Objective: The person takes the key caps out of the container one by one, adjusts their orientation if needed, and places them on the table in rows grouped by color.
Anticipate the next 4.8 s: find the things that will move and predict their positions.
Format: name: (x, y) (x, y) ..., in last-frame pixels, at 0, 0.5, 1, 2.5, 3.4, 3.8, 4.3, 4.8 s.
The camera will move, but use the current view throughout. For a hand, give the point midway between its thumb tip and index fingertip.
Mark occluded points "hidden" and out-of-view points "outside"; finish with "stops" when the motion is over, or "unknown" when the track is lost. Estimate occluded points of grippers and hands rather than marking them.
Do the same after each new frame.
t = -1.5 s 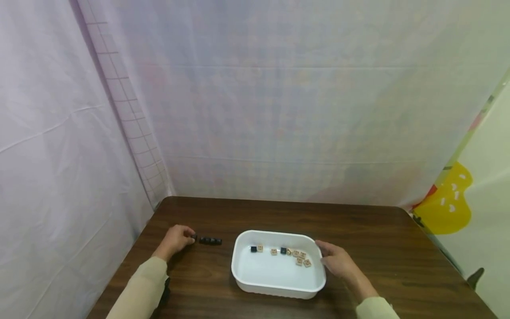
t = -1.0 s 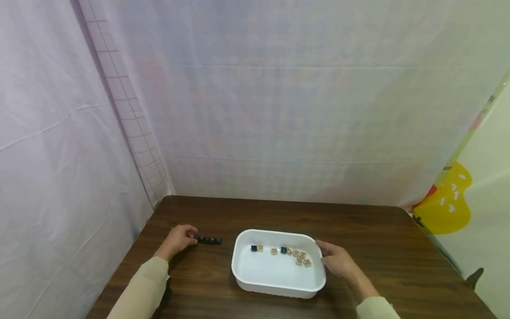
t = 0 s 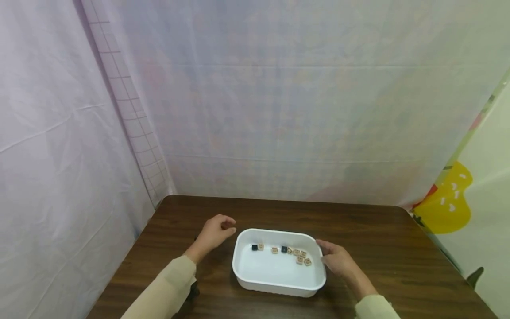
black keycap: (255, 247) (255, 247) (254, 249) (263, 235) (259, 233) (253, 230) (227, 223) (195, 226)
left hand: (242, 225) (262, 240) (262, 248) (272, 234) (269, 231) (262, 227) (236, 221) (204, 225)

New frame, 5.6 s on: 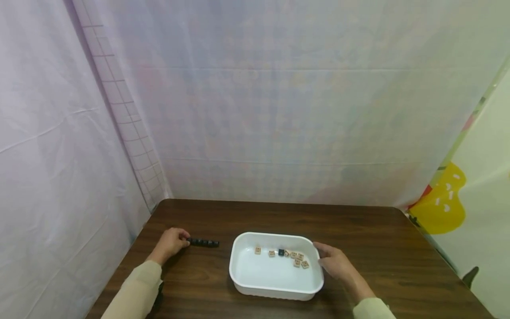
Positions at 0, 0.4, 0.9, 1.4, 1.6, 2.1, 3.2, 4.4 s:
black keycap: (281, 253) (281, 253) (281, 253) (281, 253) (281, 253) (281, 253) (280, 257) (263, 244)
left hand: (198, 239) (197, 238) (217, 225) (254, 230) (268, 234) (285, 246) (286, 255) (271, 243)

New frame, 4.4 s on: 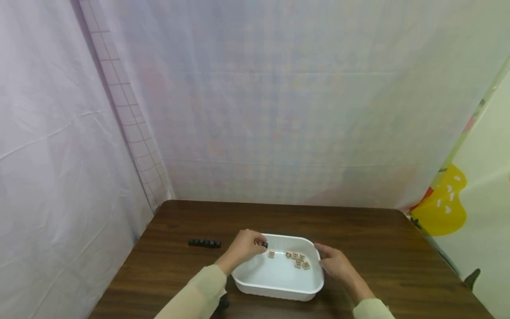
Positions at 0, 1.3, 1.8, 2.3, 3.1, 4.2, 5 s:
black keycap: (265, 245) (200, 231) (184, 235) (183, 240) stops
left hand: (273, 244) (210, 229) (193, 235) (192, 239) (195, 231) (263, 231) (278, 249)

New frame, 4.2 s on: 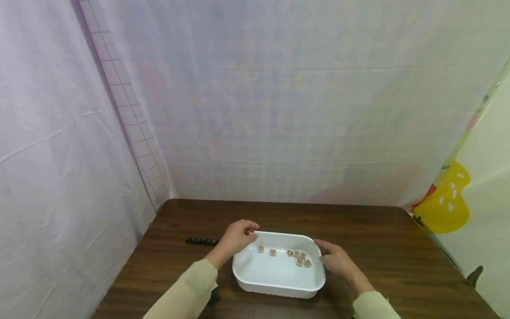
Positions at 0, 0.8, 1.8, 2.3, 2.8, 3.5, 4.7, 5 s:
beige keycap: (273, 253) (272, 252) (274, 251) (273, 247) (264, 241) (228, 240) (217, 259) (218, 260)
left hand: (265, 230) (280, 248) (282, 251) (282, 248) (276, 240) (238, 238) (226, 259) (226, 259)

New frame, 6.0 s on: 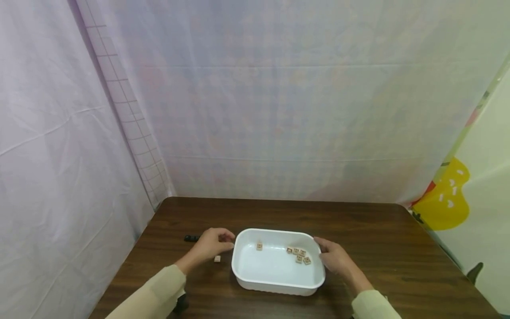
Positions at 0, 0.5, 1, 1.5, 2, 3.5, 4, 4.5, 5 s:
beige keycap: (299, 259) (299, 259) (299, 259) (297, 260) (295, 262) (279, 247) (267, 241) (242, 236) (216, 242)
left hand: (242, 240) (280, 242) (304, 254) (304, 261) (303, 262) (287, 245) (276, 240) (251, 235) (225, 241)

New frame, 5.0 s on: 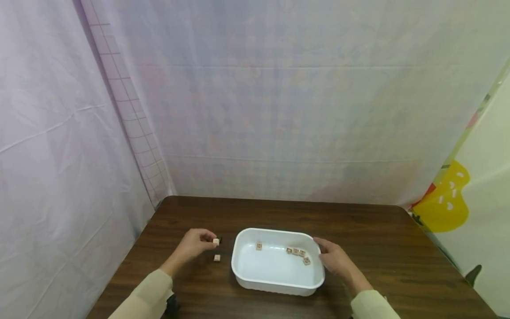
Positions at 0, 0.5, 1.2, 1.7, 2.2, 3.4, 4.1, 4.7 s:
beige keycap: (216, 241) (210, 253) stops
left hand: (225, 240) (219, 252) (219, 255) (220, 249) (249, 237) (292, 246) stops

